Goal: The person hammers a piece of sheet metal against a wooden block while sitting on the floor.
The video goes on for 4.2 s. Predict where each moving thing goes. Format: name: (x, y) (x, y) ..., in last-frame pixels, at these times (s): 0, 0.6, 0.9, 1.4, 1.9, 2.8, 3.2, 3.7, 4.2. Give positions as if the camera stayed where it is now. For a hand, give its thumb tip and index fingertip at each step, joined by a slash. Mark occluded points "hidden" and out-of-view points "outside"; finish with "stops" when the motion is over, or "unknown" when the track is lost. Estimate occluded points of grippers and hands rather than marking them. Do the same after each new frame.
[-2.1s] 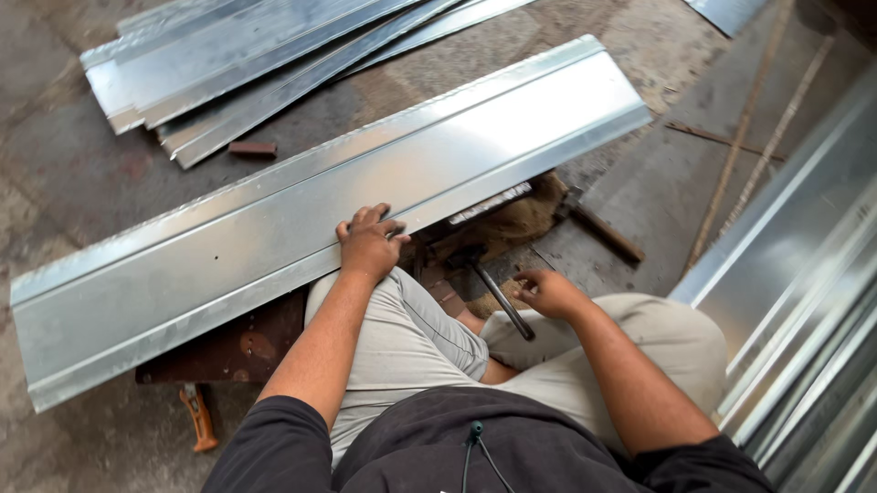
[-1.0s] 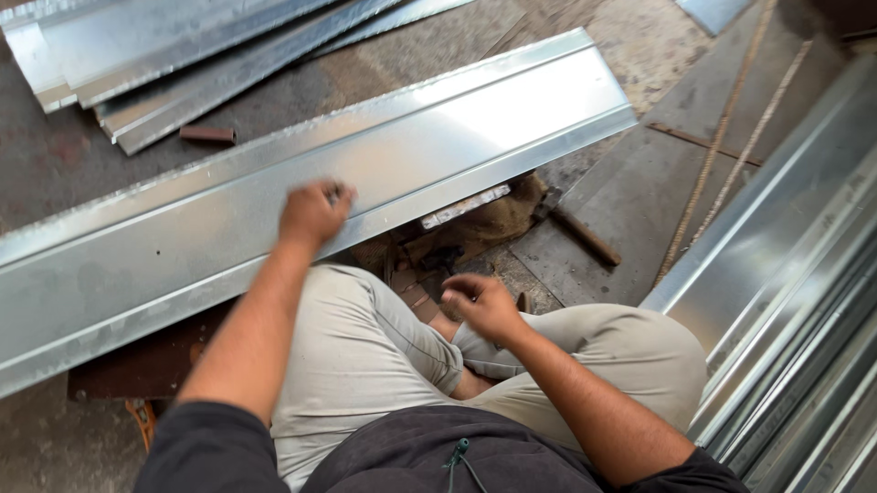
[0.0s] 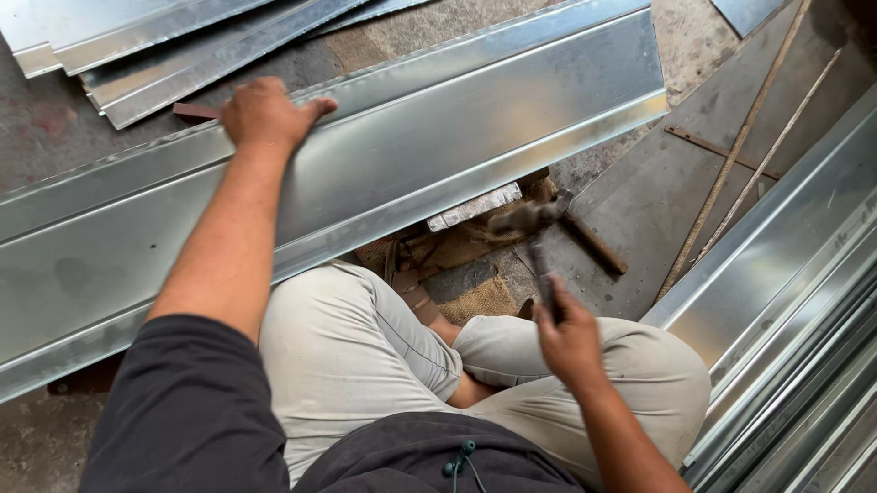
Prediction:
long galvanized sheet metal panel: (322, 171) (358, 157) (354, 156) (349, 166) (344, 172) (330, 178) (327, 179) (316, 180) (307, 188)
ball-peen hammer with dark metal handle: (540, 263) (546, 243) (653, 173) (566, 193) (524, 234) (851, 290) (541, 194) (512, 232) (731, 303)
left hand: (341, 107)/(282, 110) (380, 119)/(337, 69) (380, 121)/(339, 68) (376, 128)/(334, 79) (368, 132)/(328, 88) (343, 129)/(310, 79) (341, 129)/(312, 80) (323, 131)/(295, 88) (322, 138)/(287, 99)
right hand: (535, 302)/(551, 267) (529, 258)/(541, 232) (622, 244)/(657, 215) (552, 245)/(569, 222) (520, 268)/(541, 242) (701, 280)/(743, 261) (537, 242)/(566, 208) (518, 254)/(525, 234) (563, 246)/(577, 225)

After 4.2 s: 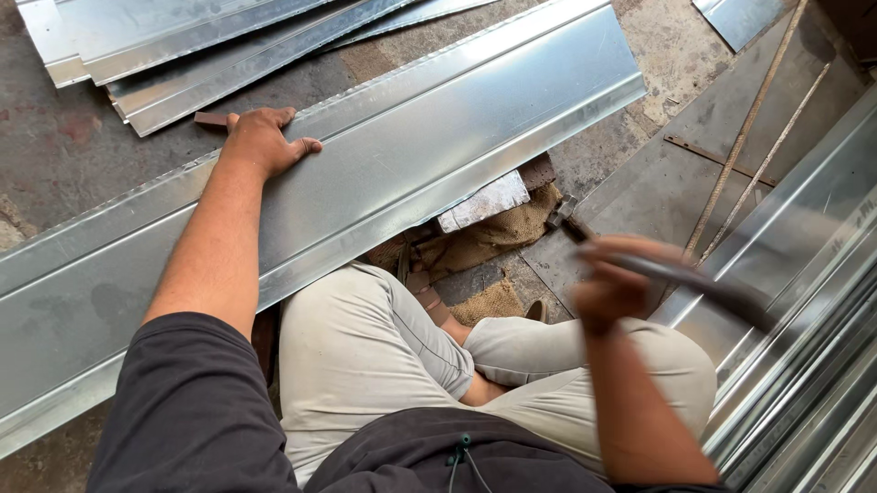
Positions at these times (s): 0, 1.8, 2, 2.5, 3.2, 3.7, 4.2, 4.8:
long galvanized sheet metal panel: (308, 199) (294, 201) (293, 200) (287, 208) (296, 202) (291, 201) (255, 217) (238, 229)
ball-peen hammer with dark metal handle: (713, 288) (786, 189) (790, 355) (831, 299) (517, 226) (528, 233) (807, 333) (805, 295)
left hand: (323, 150)/(289, 115) (289, 149)/(246, 142) (278, 148)/(239, 132) (267, 159)/(225, 156) (287, 149)/(244, 131) (408, 120)/(364, 86) (374, 137)/(332, 102) (354, 149)/(317, 114)
right hand: (554, 243)/(566, 221) (689, 265)/(696, 243) (611, 275)/(615, 256) (741, 291)/(742, 263) (517, 257)/(525, 253) (527, 253)/(524, 263) (767, 347)/(744, 293) (758, 313)/(714, 265)

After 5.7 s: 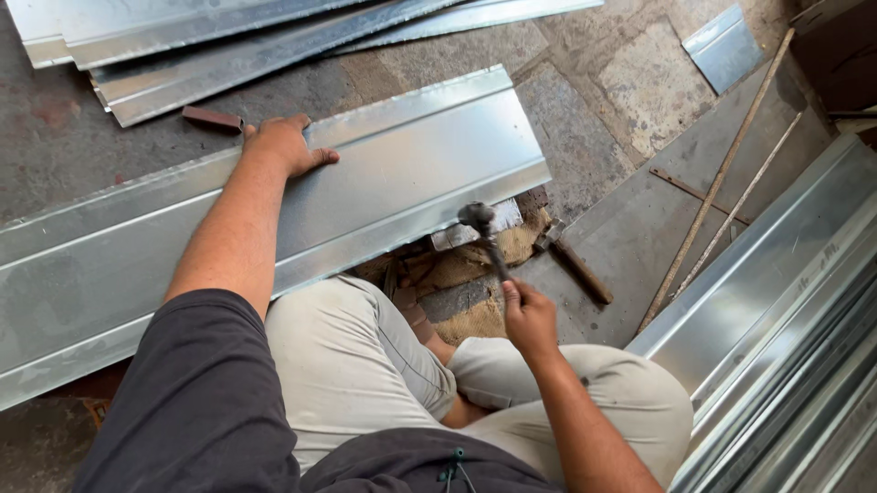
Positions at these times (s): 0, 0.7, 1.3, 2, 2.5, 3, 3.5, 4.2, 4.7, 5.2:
long galvanized sheet metal panel: (206, 236) (189, 251) (187, 248) (166, 257) (166, 267) (149, 286) (139, 285) (136, 284) (143, 274) (205, 227)
ball-peen hammer with dark metal handle: (493, 256) (517, 240) (508, 249) (531, 227) (578, 248) (799, 348) (754, 197) (763, 260) (556, 223) (563, 218)
left hand: (341, 161)/(306, 123) (325, 167)/(291, 128) (317, 171)/(285, 129) (298, 179)/(262, 136) (297, 184)/(265, 143) (276, 194)/(245, 153) (273, 196)/(243, 155) (270, 197)/(237, 155) (260, 194)/(228, 152) (328, 162)/(288, 104)
right hand: (523, 282)/(518, 273) (534, 270)/(535, 260) (525, 281)/(522, 273) (543, 262)/(547, 252) (572, 288)/(573, 269) (701, 324)/(700, 289) (693, 270)/(685, 250) (673, 286)/(676, 250) (542, 249)/(548, 243) (555, 253)/(548, 255)

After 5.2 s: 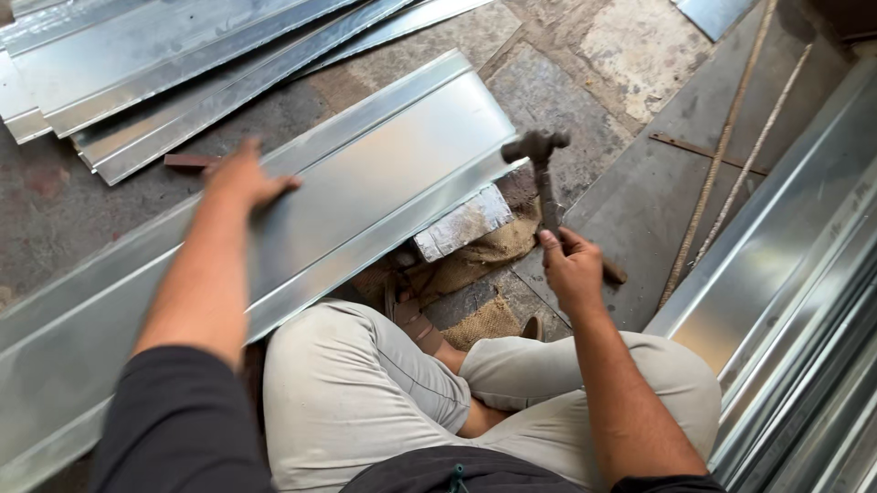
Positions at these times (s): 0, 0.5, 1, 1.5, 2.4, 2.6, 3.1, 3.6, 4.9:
long galvanized sheet metal panel: (199, 274) (299, 215) (358, 203) (427, 170) (369, 180) (370, 174) (376, 165) (386, 159) (397, 161)
ball-peen hammer with dark metal handle: (545, 196) (549, 198) (556, 192) (556, 188) (515, 224) (646, 130) (517, 196) (555, 210) (509, 231)
left hand: (303, 187)/(253, 138) (244, 168)/(199, 149) (281, 177)/(231, 165) (251, 189)/(213, 196) (191, 191)/(146, 207) (199, 186)/(157, 206) (199, 178)/(158, 198) (210, 175)/(175, 194) (243, 164)/(211, 183)
right hand: (542, 234)/(538, 236) (553, 233)/(550, 229) (555, 230)/(550, 226) (554, 228)/(548, 226) (535, 242)/(539, 232) (616, 217)/(627, 202) (525, 235)/(532, 217) (543, 248)/(538, 233) (533, 265)/(532, 251)

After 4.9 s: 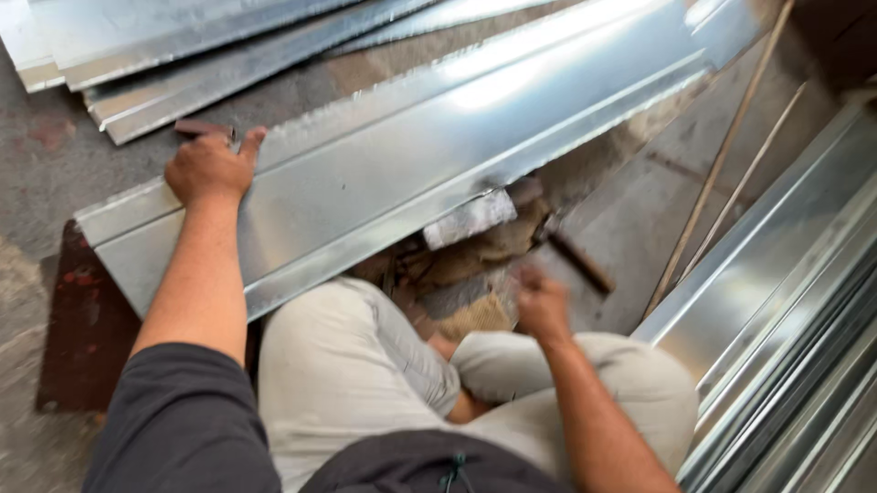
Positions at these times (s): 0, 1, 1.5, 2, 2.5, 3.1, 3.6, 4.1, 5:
long galvanized sheet metal panel: (418, 153) (430, 143) (429, 154) (432, 156) (432, 157) (441, 152) (447, 151) (448, 151) (457, 144)
ball-peen hammer with dark metal handle: (521, 236) (814, 292) (771, 166) (532, 227) (532, 254) (706, 276) (832, 353) (803, 258) (738, 361)
left hand: (266, 133)/(229, 148) (287, 123)/(257, 152) (298, 129)/(270, 160) (304, 126)/(273, 159) (312, 127)/(281, 152) (322, 121)/(294, 153) (331, 118)/(301, 145) (338, 116)/(308, 144) (346, 109)/(323, 138)
right hand: (540, 272)/(541, 258) (858, 306)/(822, 279) (733, 239)/(716, 226) (535, 277)/(544, 257) (527, 289)/(530, 273) (554, 286)/(559, 272) (739, 330)/(726, 284) (752, 308)/(732, 262) (606, 316)/(606, 299)

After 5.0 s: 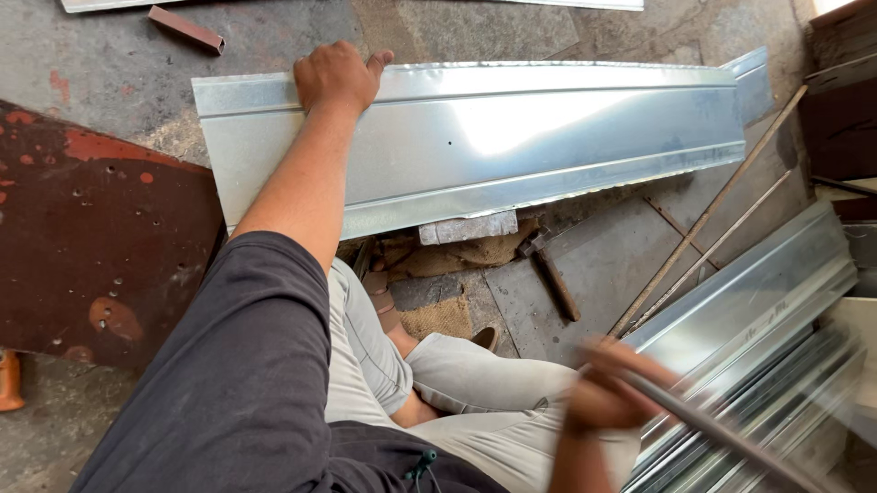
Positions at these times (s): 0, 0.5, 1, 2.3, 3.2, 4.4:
long galvanized sheet metal panel: (491, 138) (499, 141) (503, 142) (517, 150) (537, 147) (547, 142)
ball-peen hammer with dark metal handle: (719, 434) (821, 447) (790, 379) (493, 260) (496, 264) (702, 373)
left hand: (388, 57)/(347, 78) (409, 60)/(366, 81) (414, 64)/(371, 85) (287, 135)/(256, 140) (321, 141)/(297, 153) (336, 142)/(317, 154)
right hand: (606, 360)/(605, 342) (743, 416)/(731, 372) (758, 416)/(716, 349) (481, 302)/(481, 295) (500, 286)/(504, 278) (570, 299)/(573, 286)

